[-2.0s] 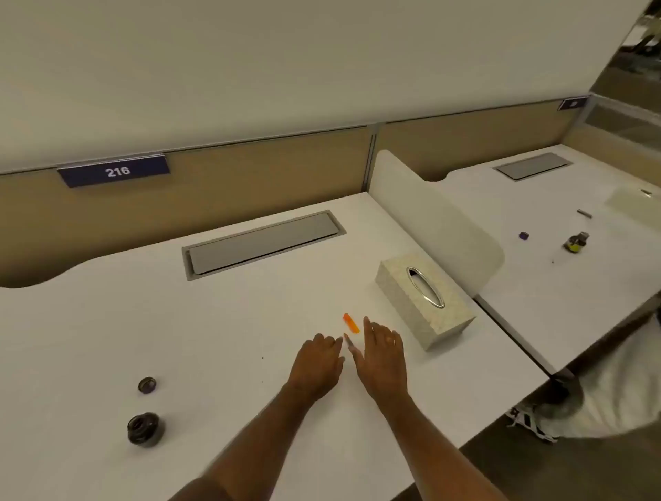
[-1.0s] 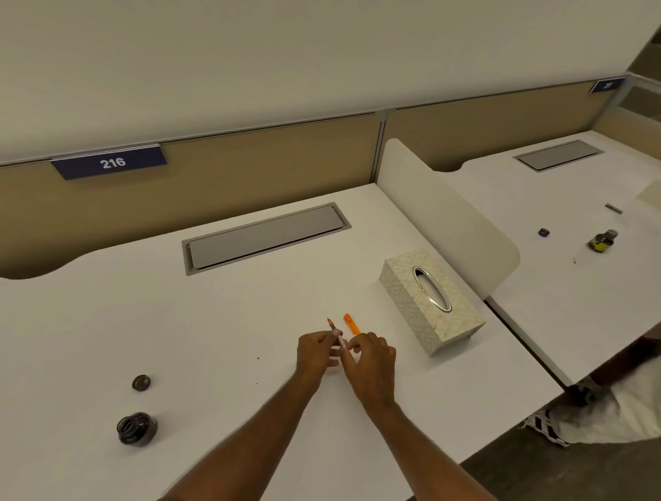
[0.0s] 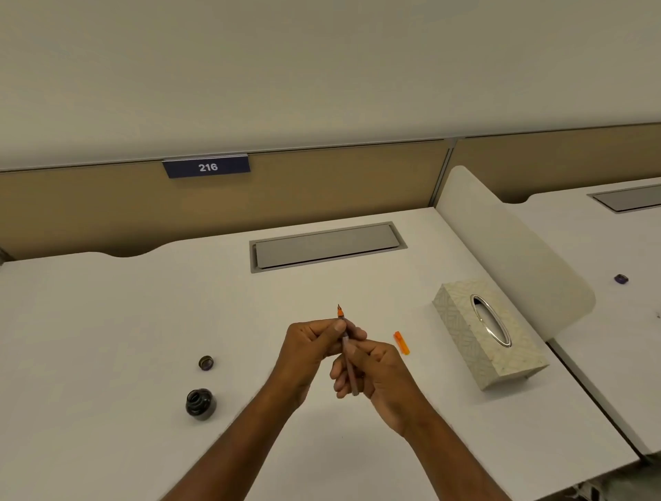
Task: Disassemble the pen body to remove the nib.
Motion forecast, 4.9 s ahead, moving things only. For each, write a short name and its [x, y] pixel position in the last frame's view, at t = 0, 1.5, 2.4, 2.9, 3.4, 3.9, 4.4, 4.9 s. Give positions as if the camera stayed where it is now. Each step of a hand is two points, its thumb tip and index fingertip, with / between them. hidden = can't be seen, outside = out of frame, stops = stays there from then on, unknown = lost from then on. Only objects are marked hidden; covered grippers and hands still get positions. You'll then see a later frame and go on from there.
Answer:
fountain pen nib section with ink converter: [344, 329] [350, 319] [345, 316] [348, 318] [349, 319] [348, 318] [337, 316] [333, 330]
silver pen barrel: [351, 373] [361, 356] [360, 353] [364, 357] [365, 356] [365, 359] [366, 369] [409, 380]
left hand: [340, 318]/[358, 329] [344, 307]/[364, 315] [336, 306]/[355, 308] [338, 308]/[358, 310] [342, 308]/[360, 311] [339, 306]/[357, 308] [326, 302]/[342, 300] [320, 312]/[335, 311]
right hand: [347, 340]/[327, 350] [362, 327]/[341, 334] [357, 331]/[344, 337] [357, 333]/[347, 338] [355, 337]/[349, 337] [363, 332]/[346, 339] [356, 352]/[354, 353] [402, 363]/[405, 371]

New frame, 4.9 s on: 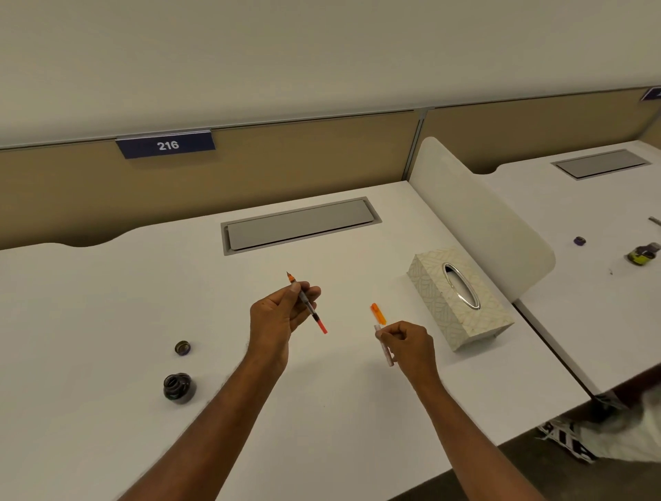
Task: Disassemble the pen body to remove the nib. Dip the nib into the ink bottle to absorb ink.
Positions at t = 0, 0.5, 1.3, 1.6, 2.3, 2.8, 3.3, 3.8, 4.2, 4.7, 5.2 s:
fountain pen nib section with ink converter: [308, 304] [316, 313] [315, 314] [314, 314] [316, 316] [314, 316] [319, 316] [312, 311] [263, 319] [196, 328] [165, 335]
left hand: [293, 287]/[309, 285] [303, 294]/[318, 295] [304, 297]/[317, 298] [303, 297]/[316, 297] [304, 298]/[318, 299] [303, 298]/[316, 299] [306, 298]/[320, 299] [299, 294]/[313, 294] [250, 305]/[263, 303] [178, 319]/[191, 316] [160, 349]/[159, 342]
right hand: [378, 331]/[381, 339] [375, 341]/[381, 347] [376, 339]/[382, 347] [377, 340]/[381, 346] [387, 336]/[389, 344] [390, 335]/[391, 344] [395, 332]/[393, 339] [338, 304]/[326, 318] [293, 328]/[287, 335] [219, 341]/[212, 348] [186, 309]/[183, 312]

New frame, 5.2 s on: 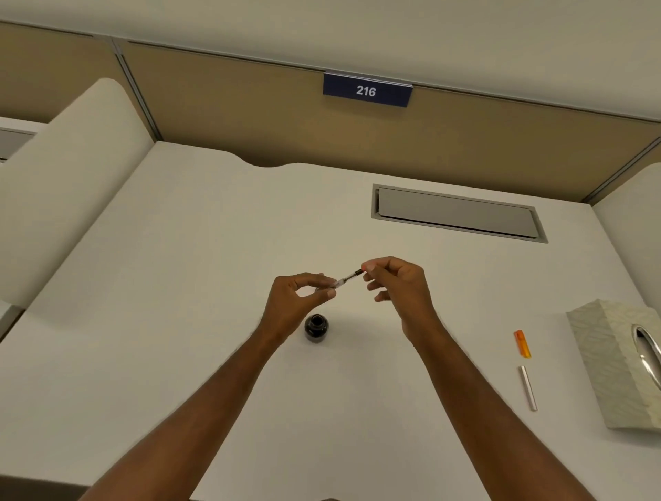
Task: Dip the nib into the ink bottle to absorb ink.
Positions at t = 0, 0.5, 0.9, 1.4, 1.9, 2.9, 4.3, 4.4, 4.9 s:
fountain pen nib section with ink converter: [342, 281] [329, 304] [324, 309] [321, 314] stops
left hand: [334, 292]/[333, 285] [329, 315]/[328, 307] [330, 317]/[329, 304] [327, 316]/[329, 311] [324, 319]/[328, 311] stops
right hand: [370, 266]/[364, 267] [340, 284]/[337, 286] [333, 295]/[329, 295] [328, 309]/[324, 307] [328, 309]/[326, 305] [333, 309]/[330, 304] [326, 302]/[334, 312] [326, 303]/[332, 308] [326, 309]/[329, 304]

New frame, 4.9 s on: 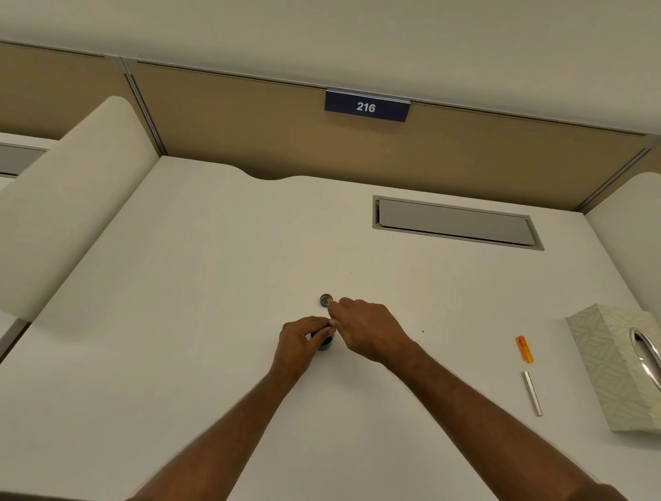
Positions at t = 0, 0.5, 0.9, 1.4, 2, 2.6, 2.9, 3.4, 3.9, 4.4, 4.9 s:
right hand: [334, 317]/[335, 312] [331, 315]/[334, 306] [335, 317]/[336, 312] [330, 313]/[342, 318] [333, 317]/[335, 306] [330, 317]/[335, 311] [338, 319]/[338, 315] [331, 314]/[345, 325] [335, 320]/[334, 316] stops

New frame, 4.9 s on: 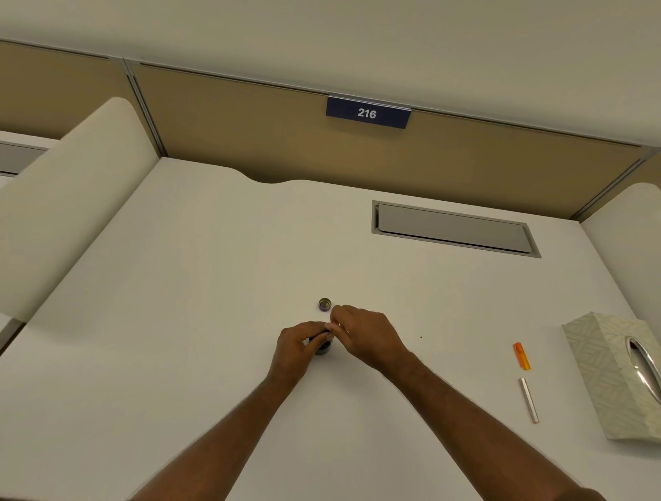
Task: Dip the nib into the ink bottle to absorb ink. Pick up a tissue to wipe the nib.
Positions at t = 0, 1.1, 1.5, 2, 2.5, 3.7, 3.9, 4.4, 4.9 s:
fountain pen nib section with ink converter: [327, 331] [337, 318] [381, 295] [467, 312] [493, 323] [555, 363] [559, 371] [554, 376] [545, 377]
left hand: [326, 333]/[333, 328] [330, 329]/[315, 296] [327, 302]/[319, 280] [457, 310]/[463, 301] [495, 317]/[498, 316] [548, 350]/[563, 359] [550, 357]/[568, 367] [547, 362]/[563, 372] [539, 363]/[552, 371]
right hand: [330, 321]/[334, 317] [351, 301]/[361, 306] [410, 292]/[403, 307] [481, 324]/[470, 334] [505, 342]/[483, 349] outside/[650, 363] [651, 376]/[637, 356] [653, 380]/[653, 381] outside

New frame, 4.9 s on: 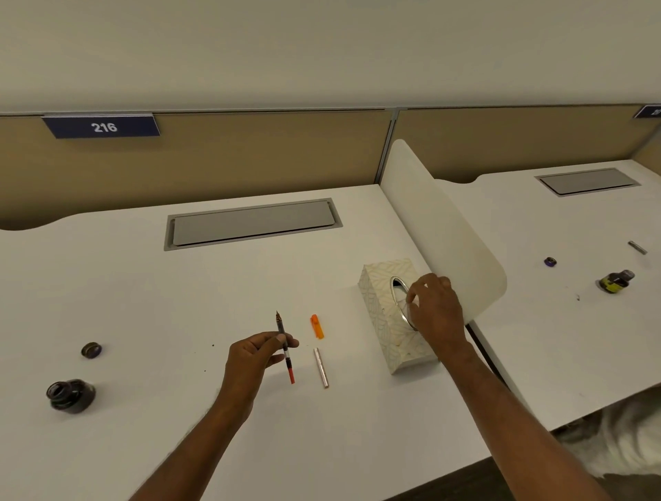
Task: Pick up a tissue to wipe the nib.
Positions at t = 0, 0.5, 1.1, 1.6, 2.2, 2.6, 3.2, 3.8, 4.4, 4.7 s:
fountain pen nib section with ink converter: [285, 347] [284, 345] [279, 346] [258, 330] [161, 329] [127, 332] [120, 332] [137, 327] [154, 324] [151, 327]
white tissue: [411, 296] [409, 292] [406, 286] [336, 286] [190, 332] [151, 339] [152, 339] [183, 294] [159, 284] [142, 291]
left hand: [277, 336]/[291, 339] [276, 335]/[291, 337] [271, 335]/[285, 337] [251, 320]/[264, 316] [154, 318]/[166, 314] [125, 318]/[135, 315] [119, 318]/[128, 318] [131, 312]/[145, 315] [151, 310]/[157, 307] [149, 313]/[156, 307]
right hand: [416, 307]/[412, 302] [409, 310]/[411, 309] [417, 283]/[415, 280] [358, 275]/[352, 271] [199, 304]/[191, 303] [131, 285]/[146, 296] [166, 329]/[150, 324] [185, 289]/[182, 270] [160, 290]/[166, 278] [158, 294]/[139, 292]

